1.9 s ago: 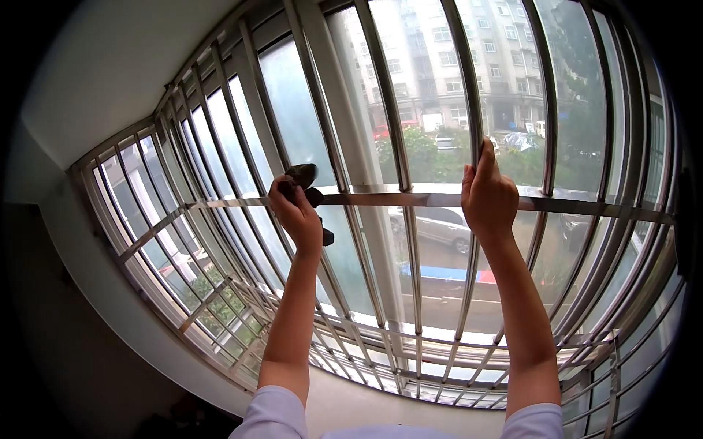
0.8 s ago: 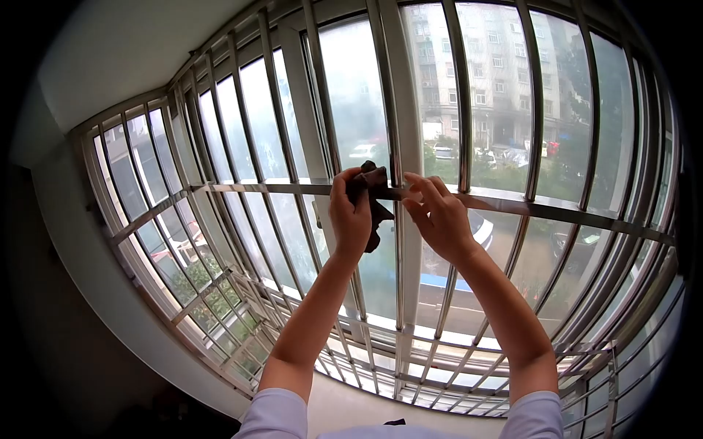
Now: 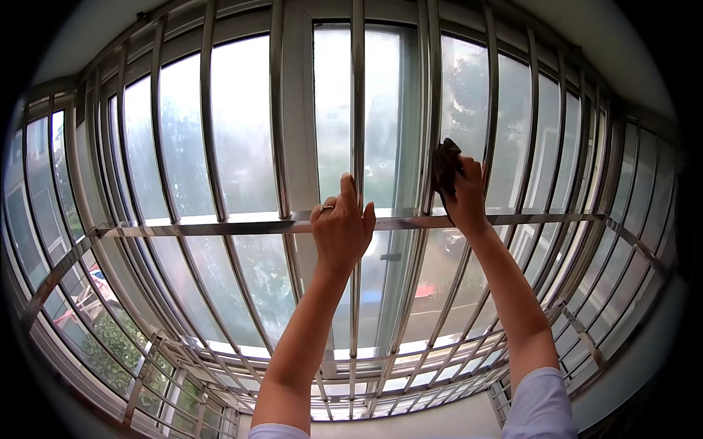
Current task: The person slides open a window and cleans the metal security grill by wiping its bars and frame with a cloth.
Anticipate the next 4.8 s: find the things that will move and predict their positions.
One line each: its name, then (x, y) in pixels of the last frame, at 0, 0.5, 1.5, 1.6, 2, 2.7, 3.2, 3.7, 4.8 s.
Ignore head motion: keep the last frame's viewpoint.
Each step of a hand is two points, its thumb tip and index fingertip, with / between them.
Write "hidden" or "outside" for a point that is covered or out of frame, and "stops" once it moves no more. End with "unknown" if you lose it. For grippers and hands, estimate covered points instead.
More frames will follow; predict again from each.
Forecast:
dark brown cleaning cloth: (446, 167) (454, 64) (434, 182) (432, 191) (434, 195) (430, 268) (408, 258) (400, 257) (411, 261)
left hand: (368, 206)/(344, 177) (363, 206)/(343, 177) (357, 205)/(346, 179) (357, 206)/(346, 181) (357, 205)/(345, 181) (442, 273)/(422, 240) (401, 242)/(390, 233) (405, 227)/(396, 222) (406, 231)/(398, 228)
right hand: (444, 183)/(443, 165) (450, 64)/(450, 47) (444, 199)/(434, 195) (445, 204)/(436, 205) (449, 200)/(440, 201) (430, 273)/(421, 251) (438, 278)/(444, 256) (435, 243)/(437, 226) (426, 225)/(430, 230)

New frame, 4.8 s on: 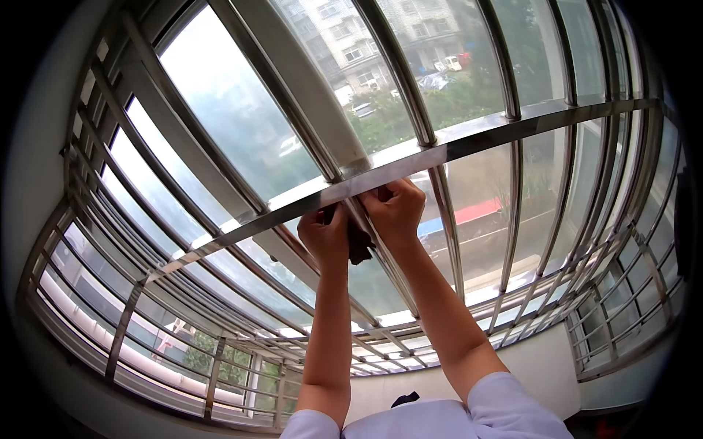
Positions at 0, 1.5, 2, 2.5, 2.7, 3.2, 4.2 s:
dark brown cleaning cloth: (356, 236) (269, 141) (262, 82) (154, 33) (148, 36) (111, 82) (191, 208)
left hand: (342, 199)/(335, 197) (266, 146)/(247, 129) (251, 79)/(244, 63) (125, 27)/(109, 35) (116, 50)/(106, 59) (114, 79)/(95, 78) (208, 216)/(176, 209)
right hand: (360, 186)/(374, 188) (314, 163)/(346, 176) (326, 149)/(346, 153) (325, 149)/(349, 155) (289, 144)/(297, 104) (303, 162)/(298, 100) (246, 216)/(273, 210)

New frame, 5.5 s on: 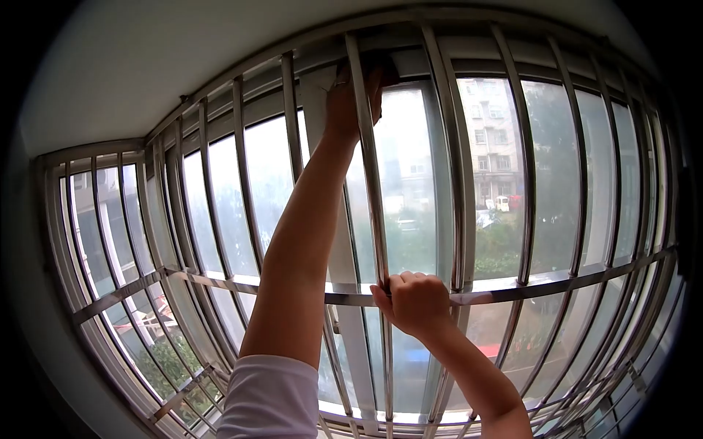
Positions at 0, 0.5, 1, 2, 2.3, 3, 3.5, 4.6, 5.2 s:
dark brown cleaning cloth: (379, 70) (330, 75) (328, 149) (355, 240) (307, 152) (300, 246) (306, 264) (335, 373) (371, 377)
left hand: (380, 91)/(383, 67) (344, 95)/(335, 75) (349, 168)/(322, 143) (340, 260)/(356, 239) (319, 173)/(308, 142) (315, 235)/(308, 232) (305, 241)/(313, 246) (337, 362)/(332, 360) (377, 362)/(341, 334)
right hand: (376, 291)/(397, 295) (374, 289)/(396, 294) (376, 287)/(396, 295) (376, 286)/(397, 292) (376, 287)/(396, 294) (362, 282)/(390, 279) stops

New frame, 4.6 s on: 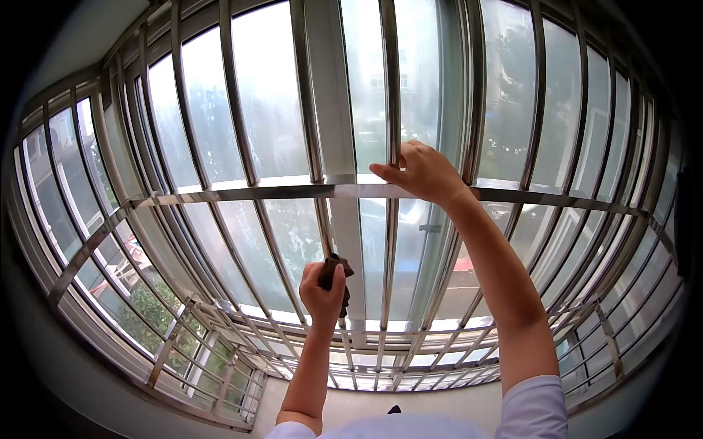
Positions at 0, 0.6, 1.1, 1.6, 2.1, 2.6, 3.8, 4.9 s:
dark brown cleaning cloth: (337, 280) (372, 282) (374, 299) (375, 307) (374, 308) (373, 308) (374, 306) (342, 336)
left hand: (339, 267)/(332, 265) (376, 265)/(336, 236) (360, 268)/(331, 237) (354, 265)/(329, 238) (356, 266)/(331, 238) (356, 265)/(330, 238) (367, 271)/(348, 250) (335, 287)/(335, 281)
right hand: (370, 170)/(396, 169) (372, 174)/(392, 168) (374, 172)/(395, 166) (372, 168)/(397, 170) (371, 169)/(401, 168) (373, 167)/(402, 167) (376, 167)/(404, 170) (358, 312)/(359, 268)

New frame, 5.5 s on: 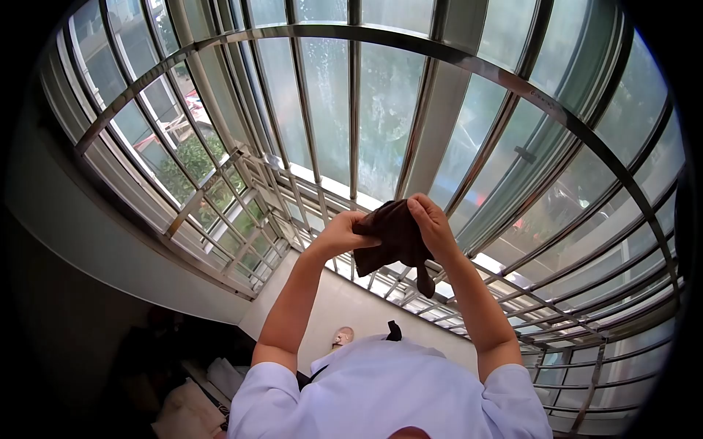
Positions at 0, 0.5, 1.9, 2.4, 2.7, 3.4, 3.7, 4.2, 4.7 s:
dark brown cleaning cloth: (392, 238) (380, 246) (405, 256) (455, 116) (425, 189) (369, 191) (373, 202) (341, 186) (358, 197)
left hand: (378, 244)/(380, 230) (356, 261)/(369, 250) (382, 248)/(391, 247) (449, 142)/(458, 129) (425, 199)/(426, 191) (368, 212)/(374, 195) (387, 207)/(390, 207) (346, 208)/(345, 186) (351, 191)/(365, 195)
right hand: (411, 200)/(404, 211) (402, 205)/(394, 211) (432, 237)/(431, 244) (464, 193)/(472, 177) (459, 190)/(462, 178) stops

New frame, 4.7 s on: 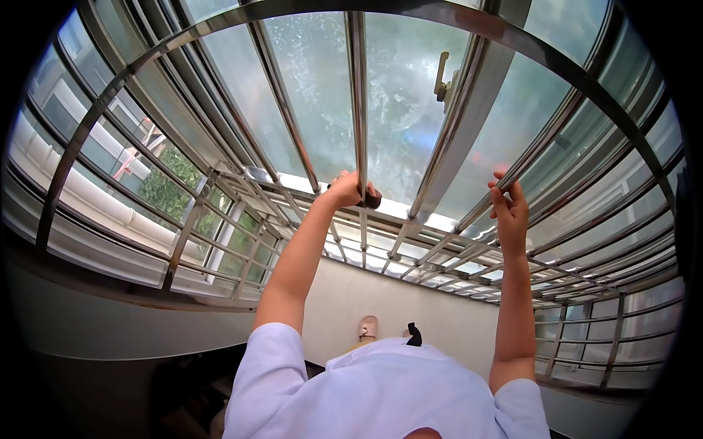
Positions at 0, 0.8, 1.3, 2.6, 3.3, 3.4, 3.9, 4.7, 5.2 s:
dark brown cleaning cloth: (367, 199) (347, 12) outside (563, 31) outside outside (482, 0) (630, 90) (630, 106)
left hand: (357, 194)/(374, 196) (392, 77)/(383, 23) outside (586, 82)/(583, 61) outside outside outside unknown
right hand: (494, 187)/(496, 174) (496, 187)/(497, 177) (493, 188)/(496, 178) (494, 189)/(499, 181) (497, 193)/(501, 180) (497, 194)/(502, 183) (496, 192)/(500, 179) (582, 174)/(601, 164) (580, 170)/(589, 161)

